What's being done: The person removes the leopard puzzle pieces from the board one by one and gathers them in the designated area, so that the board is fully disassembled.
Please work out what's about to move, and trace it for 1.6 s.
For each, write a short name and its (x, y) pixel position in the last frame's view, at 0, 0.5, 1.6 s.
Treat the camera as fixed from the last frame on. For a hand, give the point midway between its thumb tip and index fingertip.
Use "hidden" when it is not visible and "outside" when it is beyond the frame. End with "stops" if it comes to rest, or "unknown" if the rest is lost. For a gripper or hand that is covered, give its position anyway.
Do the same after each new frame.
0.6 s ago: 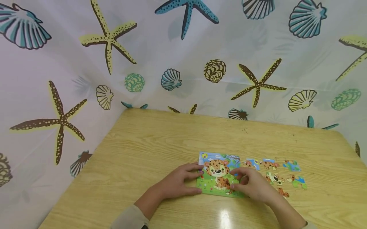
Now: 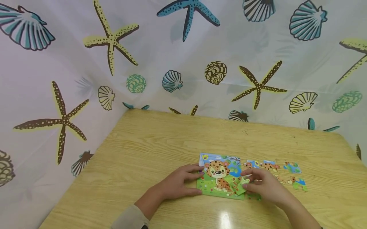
green leopard puzzle piece: (241, 185) (256, 189) (291, 191)
right hand: (226, 173) (239, 178) (271, 180)

